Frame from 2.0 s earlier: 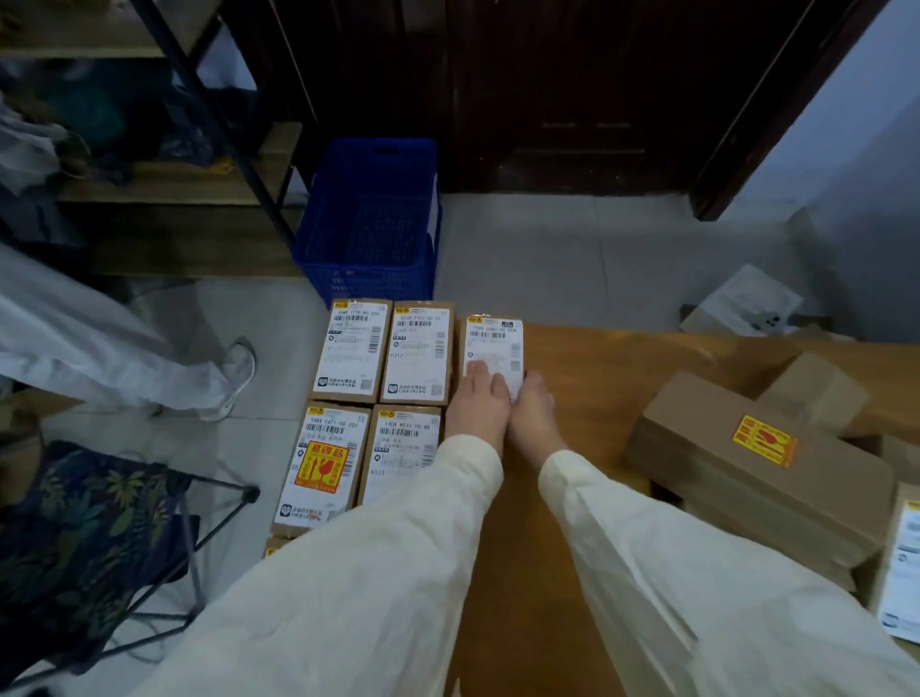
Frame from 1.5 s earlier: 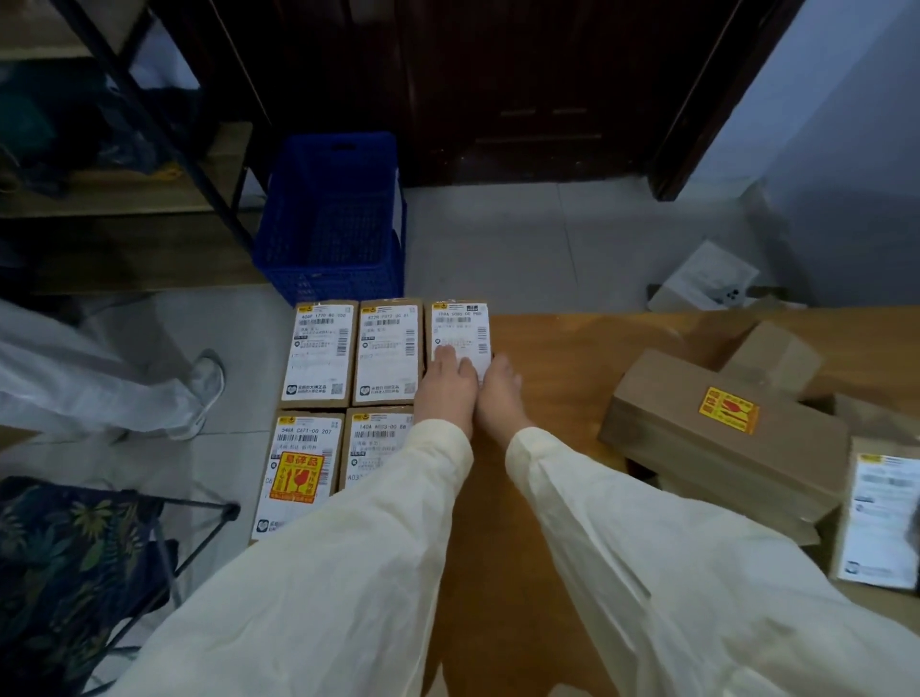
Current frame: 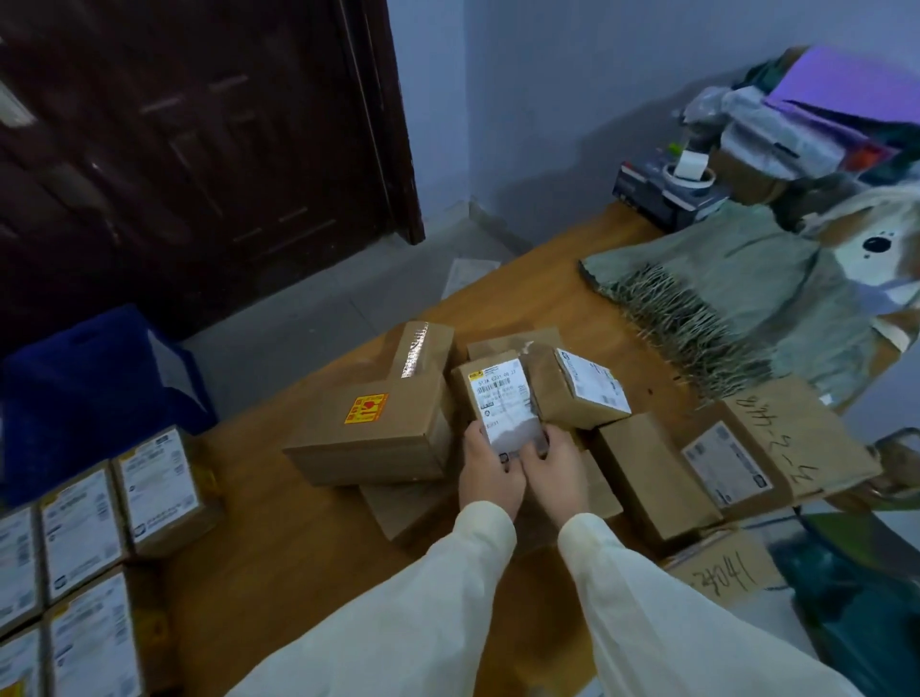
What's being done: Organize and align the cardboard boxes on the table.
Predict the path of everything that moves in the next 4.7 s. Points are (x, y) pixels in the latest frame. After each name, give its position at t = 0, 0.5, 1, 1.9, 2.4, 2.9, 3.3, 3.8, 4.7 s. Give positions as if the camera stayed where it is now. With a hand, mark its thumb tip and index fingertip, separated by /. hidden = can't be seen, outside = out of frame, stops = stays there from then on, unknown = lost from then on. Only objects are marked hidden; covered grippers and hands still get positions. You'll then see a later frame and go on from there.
small cardboard box with white label: (502, 407) (516, 472) (357, 694) (207, 621) (181, 590) (189, 580) stops
small cardboard box with white label: (582, 387) (582, 387) (582, 387) (582, 387) (582, 387) (582, 387) (582, 387) (584, 392) (481, 434)
left hand: (517, 452)/(487, 420) (509, 497)/(471, 456) outside/(313, 692) (218, 675)/(206, 616) (188, 641)/(175, 592) (211, 641)/(188, 599) (458, 490)/(447, 449) (570, 395)/(551, 370) (486, 474)/(441, 411)
right hand: (524, 441)/(530, 428) (520, 511)/(546, 481) outside/(399, 693) (233, 666)/(225, 601) (192, 639)/(197, 574) (242, 612)/(243, 582) (517, 458)/(516, 442) (581, 416)/(574, 412) (486, 474)/(511, 448)

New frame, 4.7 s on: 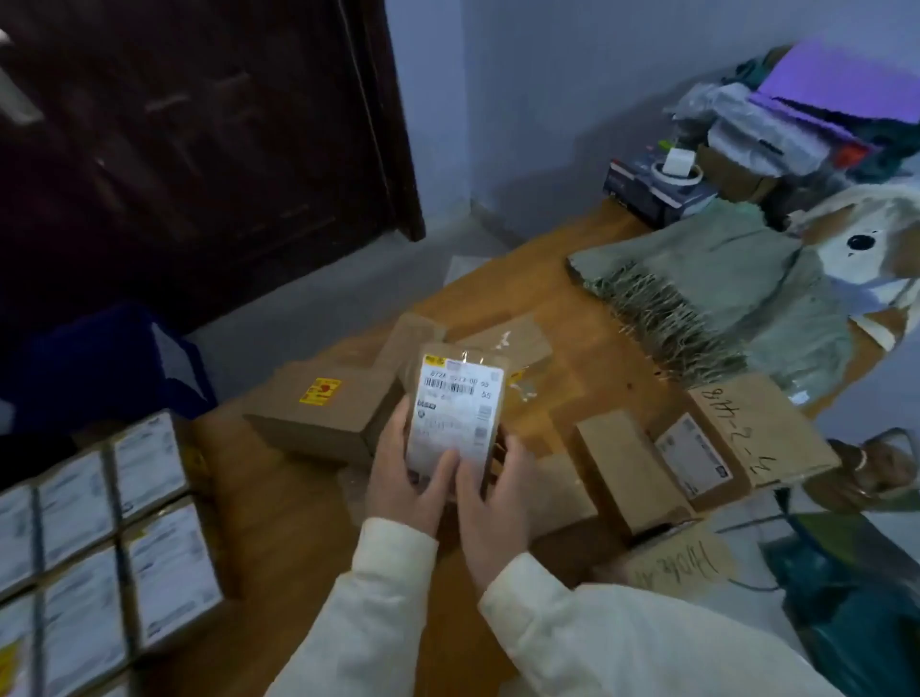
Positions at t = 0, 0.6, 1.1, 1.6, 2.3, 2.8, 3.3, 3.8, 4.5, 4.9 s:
small cardboard box with white label: (456, 417) (285, 696) (214, 692) (204, 672) (190, 688) stops
small cardboard box with white label: (558, 493) (558, 493) (558, 493) (558, 493) (550, 494) (517, 532) (395, 591) (331, 632) (250, 489) (244, 455)
left hand: (455, 453)/(415, 392) outside outside outside/(182, 683) (535, 541)/(528, 470) (534, 559)/(497, 513) (370, 596)/(366, 596) (321, 647)/(284, 581) (262, 513)/(239, 487) (253, 474)/(240, 453)
right hand: (454, 452)/(480, 429) outside/(307, 684) outside/(232, 666) outside/(230, 678) (549, 563)/(547, 548) (526, 550)/(543, 530) (391, 614)/(418, 549) (307, 623)/(267, 565) (263, 515)/(264, 471) (260, 476)/(262, 435)

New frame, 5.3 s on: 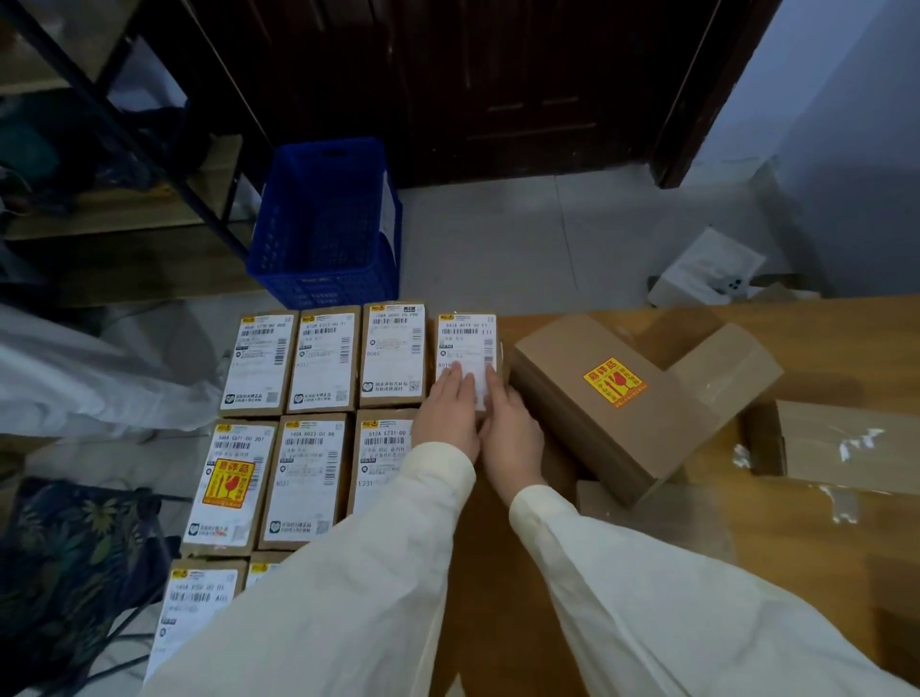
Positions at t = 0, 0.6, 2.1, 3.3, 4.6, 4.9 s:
small cardboard box with white label: (467, 358) (465, 339) (462, 348) stops
small cardboard box with white label: (838, 447) (838, 447) outside (495, 547) (466, 456) (464, 466)
left hand: (477, 404)/(466, 356) (467, 389)/(463, 342) outside (498, 626)/(473, 579) (461, 526)/(460, 460) (587, 571)/(564, 482)
right hand: (483, 402)/(490, 361) (484, 393)/(487, 352) outside (513, 590)/(529, 558) (476, 525)/(486, 479) (667, 570)/(703, 542)

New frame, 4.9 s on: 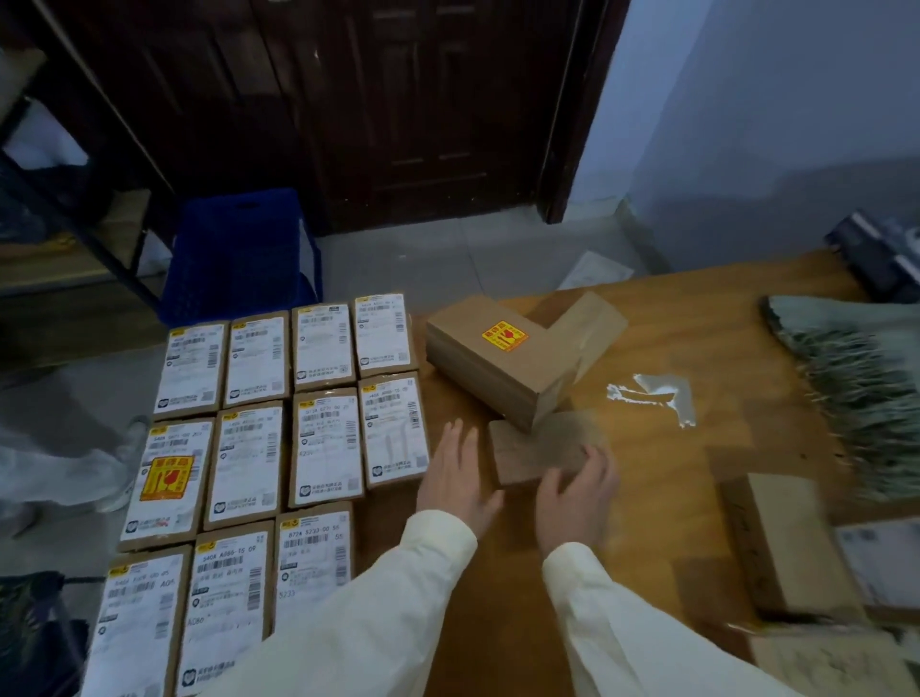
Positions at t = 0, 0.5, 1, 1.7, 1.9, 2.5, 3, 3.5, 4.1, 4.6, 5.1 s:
small box with label and fragile sticker: (543, 448) (545, 502) (555, 545) (538, 519) (556, 528) (536, 559) (487, 612) (407, 577) (401, 538) (397, 507) (397, 507)
large brown box with fragile sticker: (500, 356) (500, 356) (500, 356) (500, 356) (500, 356) (500, 356) (500, 356) (500, 356) (500, 356) (493, 366) (533, 510)
left hand: (499, 479)/(472, 413) (521, 503)/(480, 478) (550, 573)/(484, 558) (541, 501)/(544, 533) (526, 494)/(539, 530) (510, 555)/(500, 507) (488, 625)/(416, 607) outside/(413, 640) (420, 564)/(405, 517) (499, 398)/(466, 363) (556, 556)/(512, 490)
right hand: (559, 468)/(582, 443) (610, 484)/(602, 485) (631, 501)/(620, 489) (538, 577)/(565, 525) (544, 572)/(543, 525) (553, 556)/(585, 505) (500, 595)/(505, 544) (423, 593)/(428, 559) (438, 534)/(442, 530) (549, 388)/(565, 356) (583, 512)/(591, 533)

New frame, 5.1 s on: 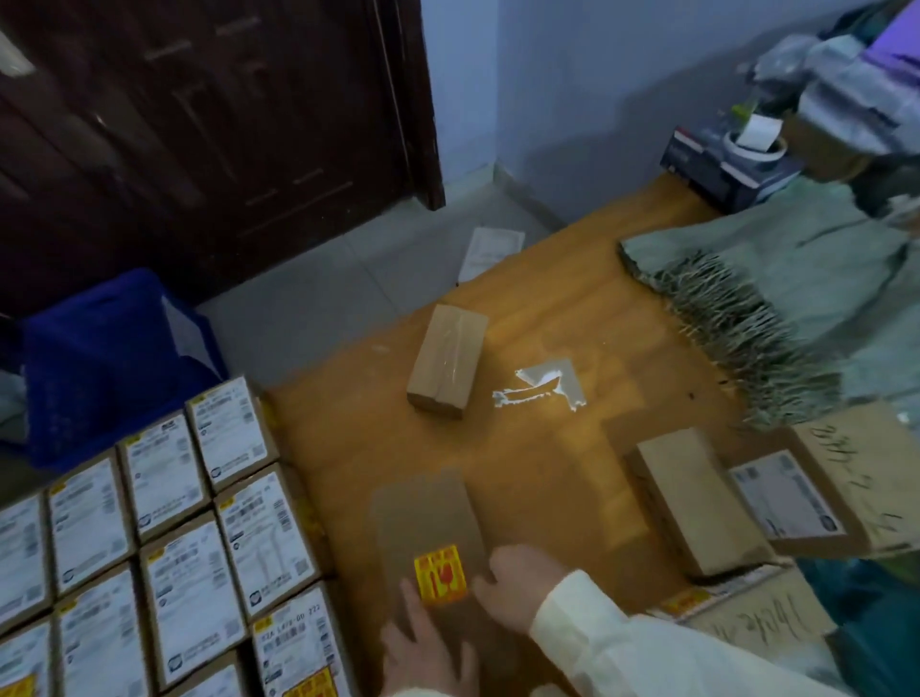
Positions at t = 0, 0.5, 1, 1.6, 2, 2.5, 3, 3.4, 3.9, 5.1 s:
large brown box with fragile sticker: (438, 572) (462, 596) stops
small cardboard box with white label: (448, 359) (454, 346) (447, 363) (432, 416) (349, 399) (292, 389) stops
small box with handwriting and fragile sticker: (747, 611) (747, 611) (747, 611) (747, 611) (747, 611) (747, 611) (747, 611) (747, 611) (742, 605) (404, 418)
left hand: (466, 621)/(405, 566) (462, 370)/(417, 330) (404, 385)/(431, 378) (418, 412)/(399, 373) (349, 401)/(318, 399) (290, 392)/(255, 378) (263, 372)/(237, 386) (575, 463)/(556, 425) outside/(707, 577) (393, 449)/(362, 433)
right hand: (474, 571)/(496, 580) (472, 361)/(472, 358) (455, 361)/(459, 363) (429, 372)/(421, 352) (365, 408)/(372, 385) (311, 396)/(307, 385) (359, 358)/(343, 374) (588, 509)/(591, 500) (752, 679)/(735, 665) (441, 422)/(424, 384)

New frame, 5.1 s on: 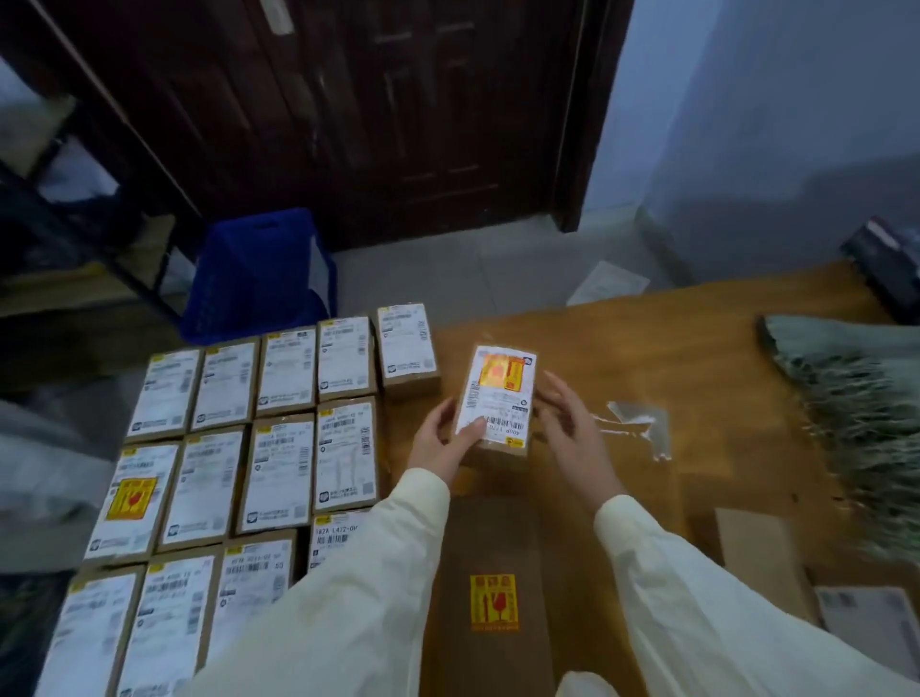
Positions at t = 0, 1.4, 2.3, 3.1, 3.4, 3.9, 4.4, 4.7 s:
large brown box with fragile sticker: (489, 570) (489, 570) (489, 570) (582, 477) (618, 417) stops
small box with handwriting and fragile sticker: (497, 400) (438, 457) (410, 432) (413, 441) stops
small cardboard box with white label: (762, 563) (762, 563) (762, 563) (762, 563) (759, 567) (723, 570) (618, 610) (597, 629)
left hand: (483, 420)/(457, 397) (454, 485)/(415, 446) (427, 457)/(391, 421) (577, 505)/(538, 444) (659, 509)/(643, 469) (748, 610)/(709, 577) (576, 637)/(578, 638) (560, 593)/(539, 512)
right hand: (534, 414)/(531, 374) (452, 467)/(451, 436) (429, 449)/(439, 429) (631, 521)/(628, 501) (747, 571)/(773, 553) (758, 652)/(811, 637) outside outside

